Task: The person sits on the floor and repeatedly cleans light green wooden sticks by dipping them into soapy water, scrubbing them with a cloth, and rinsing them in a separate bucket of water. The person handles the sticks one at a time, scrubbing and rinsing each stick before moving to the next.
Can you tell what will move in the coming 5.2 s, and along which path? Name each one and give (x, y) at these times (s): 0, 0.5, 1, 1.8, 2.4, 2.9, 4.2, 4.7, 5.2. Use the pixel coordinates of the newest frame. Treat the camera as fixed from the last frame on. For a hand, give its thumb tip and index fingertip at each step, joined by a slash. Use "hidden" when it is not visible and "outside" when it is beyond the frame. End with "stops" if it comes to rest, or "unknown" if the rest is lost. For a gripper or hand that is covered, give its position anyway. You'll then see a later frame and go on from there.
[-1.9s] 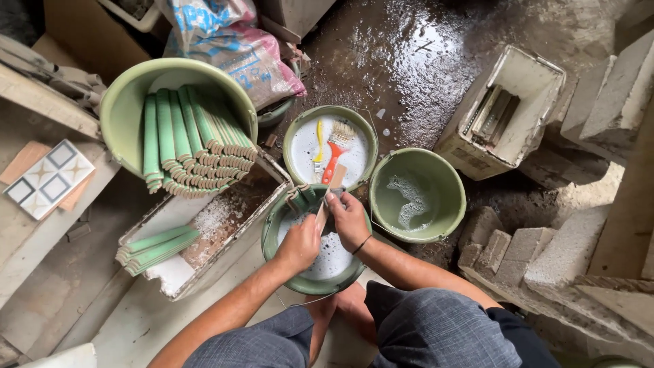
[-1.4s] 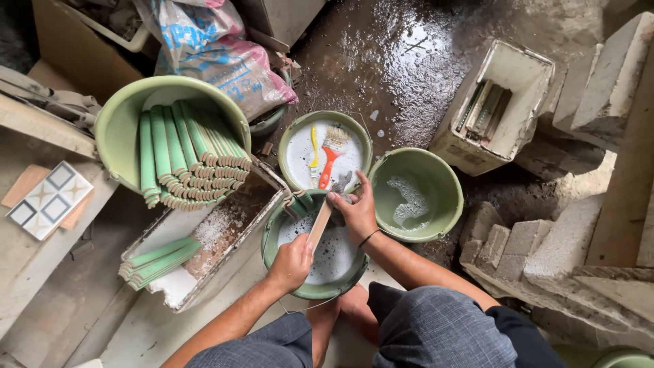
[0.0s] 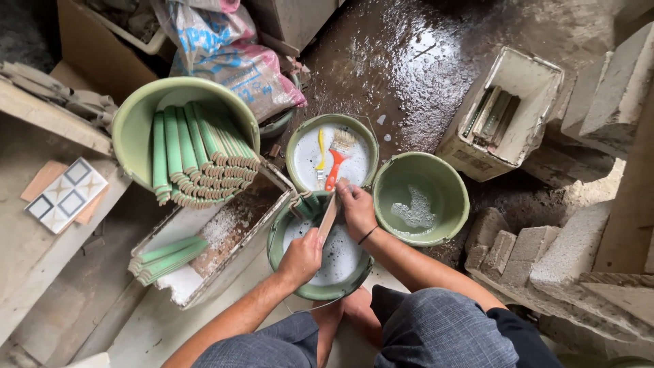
light green stick with tan underside: (327, 221) (329, 219) (328, 215) (330, 218) (315, 217) (299, 209) (295, 222) (298, 224) (300, 227)
dark gray scrubbing cloth: (344, 187) (347, 183) (337, 196) (345, 182) (323, 216) (318, 227) (329, 225) stops
left hand: (320, 236)/(319, 238) (321, 235)/(322, 237) (321, 231)/(321, 233) (324, 235)/(323, 237) (318, 192)/(306, 208) (296, 187)/(293, 208) (312, 210)/(303, 219) (315, 211)/(308, 220) (316, 213)/(311, 224)
right hand: (336, 183)/(336, 196) (346, 176)/(342, 182) (335, 183)/(333, 195) (343, 174)/(338, 183) (310, 218)/(322, 225) (304, 232)/(314, 234) (334, 206)/(322, 202) (341, 201)/(322, 201) (333, 204)/(322, 206)

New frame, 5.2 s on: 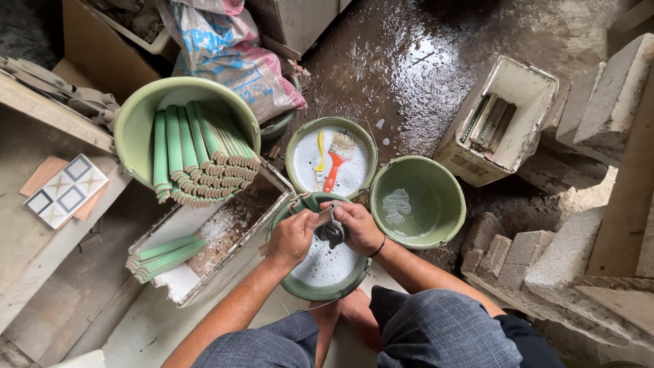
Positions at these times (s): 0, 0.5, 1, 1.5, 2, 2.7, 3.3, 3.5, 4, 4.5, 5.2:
light green stick with tan underside: (300, 229) (302, 230) (322, 223) (324, 213) (319, 213) (321, 222) (321, 226) (321, 222) (323, 214) (291, 211) (277, 206)
dark gray scrubbing cloth: (332, 227) (338, 222) (341, 203) (335, 201) (328, 206) (331, 207) (331, 209) (329, 208) (326, 216) (312, 244) (322, 225)
left hand: (317, 216)/(311, 226) (318, 217)/(314, 226) (326, 228)/(324, 215) (321, 223)/(324, 223) (320, 225)/(321, 225) (319, 230)/(320, 233) (320, 234)/(321, 237) (321, 229)/(321, 234) (320, 229)/(321, 234) (284, 188)/(292, 196) (238, 183)/(244, 182)
right hand: (333, 207)/(322, 208) (338, 196)/(328, 205) (334, 190)/(334, 192) (338, 195)/(342, 186) (324, 198)/(326, 196) (329, 191)/(330, 204) (329, 190)/(326, 199) (329, 192)/(326, 205) (322, 207)/(323, 220) (302, 244)/(312, 248) (315, 227)/(321, 229)

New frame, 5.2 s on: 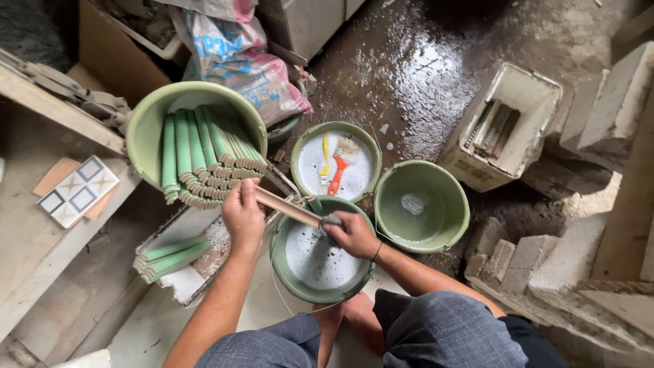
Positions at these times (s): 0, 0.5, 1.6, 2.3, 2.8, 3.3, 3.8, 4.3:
light green stick with tan underside: (285, 208) (282, 224) (300, 232) (312, 231) (316, 224) (330, 220) (329, 222) (328, 216)
dark gray scrubbing cloth: (329, 227) (336, 227) (332, 225) (336, 222) (335, 221) (352, 205) (333, 216) (327, 224)
left hand: (248, 184)/(254, 182) (320, 214)/(302, 222) (316, 213)/(315, 226) (321, 225)/(322, 222) (325, 223)/(322, 218) (326, 230)/(330, 233) (330, 247)/(325, 235) (324, 244)/(324, 228)
right hand: (322, 229)/(327, 231) (333, 220)/(331, 221) (333, 210)/(326, 212) (336, 201)/(333, 215) (331, 198)/(329, 210) (351, 184)/(348, 197) (333, 196)/(331, 204) (318, 210)/(312, 217)

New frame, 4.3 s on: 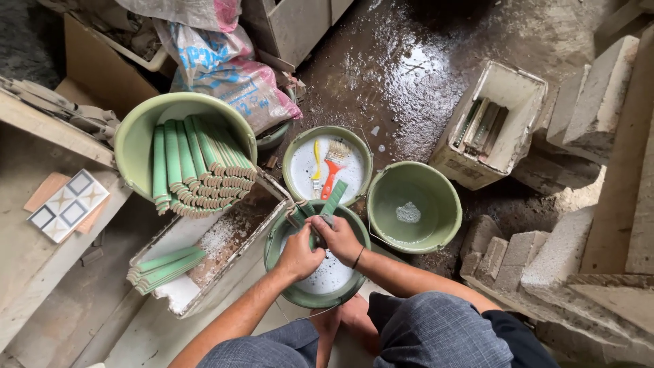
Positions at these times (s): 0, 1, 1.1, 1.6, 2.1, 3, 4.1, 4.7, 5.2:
light green stick with tan underside: (323, 219) (272, 192) (274, 188) (404, 169) (402, 177) (398, 189) (401, 194) (400, 189) hidden
dark gray scrubbing cloth: (323, 227) (322, 254) (331, 260) (331, 260) hidden hidden hidden hidden hidden
left hand: (321, 247)/(320, 231) (253, 169)/(261, 161) (268, 161)/(276, 153) (416, 170)/(421, 161) (397, 188)/(401, 183) (399, 193)/(402, 191) (405, 195)/(402, 191) (404, 187)/(408, 181) (400, 195)/(400, 187)
right hand: (312, 213)/(307, 220) (328, 259)/(314, 239) (349, 220)/(343, 214) (411, 196)/(409, 198) (410, 168)/(404, 173) (409, 169)/(404, 164) (417, 195)/(413, 198) (421, 182)/(418, 181) (409, 172)/(402, 171)

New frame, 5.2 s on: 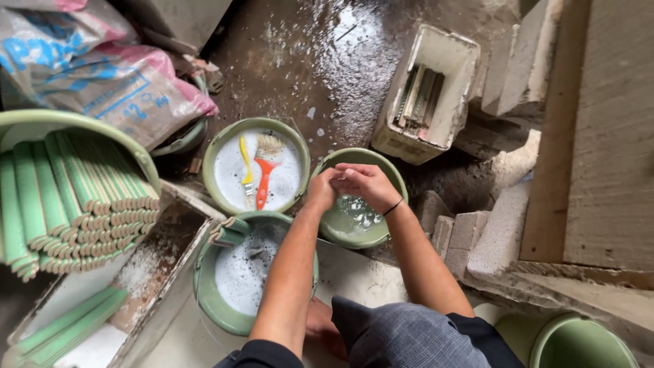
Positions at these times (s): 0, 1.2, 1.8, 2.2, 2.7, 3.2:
light green stick with tan underside: hidden (339, 187) (342, 185) (344, 181) (361, 176) (363, 188)
left hand: (342, 192)/(341, 183) (339, 182)/(341, 180) (341, 195)/(341, 178) (344, 163)/(347, 154) (344, 181)/(340, 170) (357, 190)/(363, 182)
right hand: (347, 170)/(339, 168) (353, 173)/(347, 179) (357, 176)/(354, 183) (364, 178)/(364, 169) (399, 168)/(398, 169) (366, 172)/(369, 177)

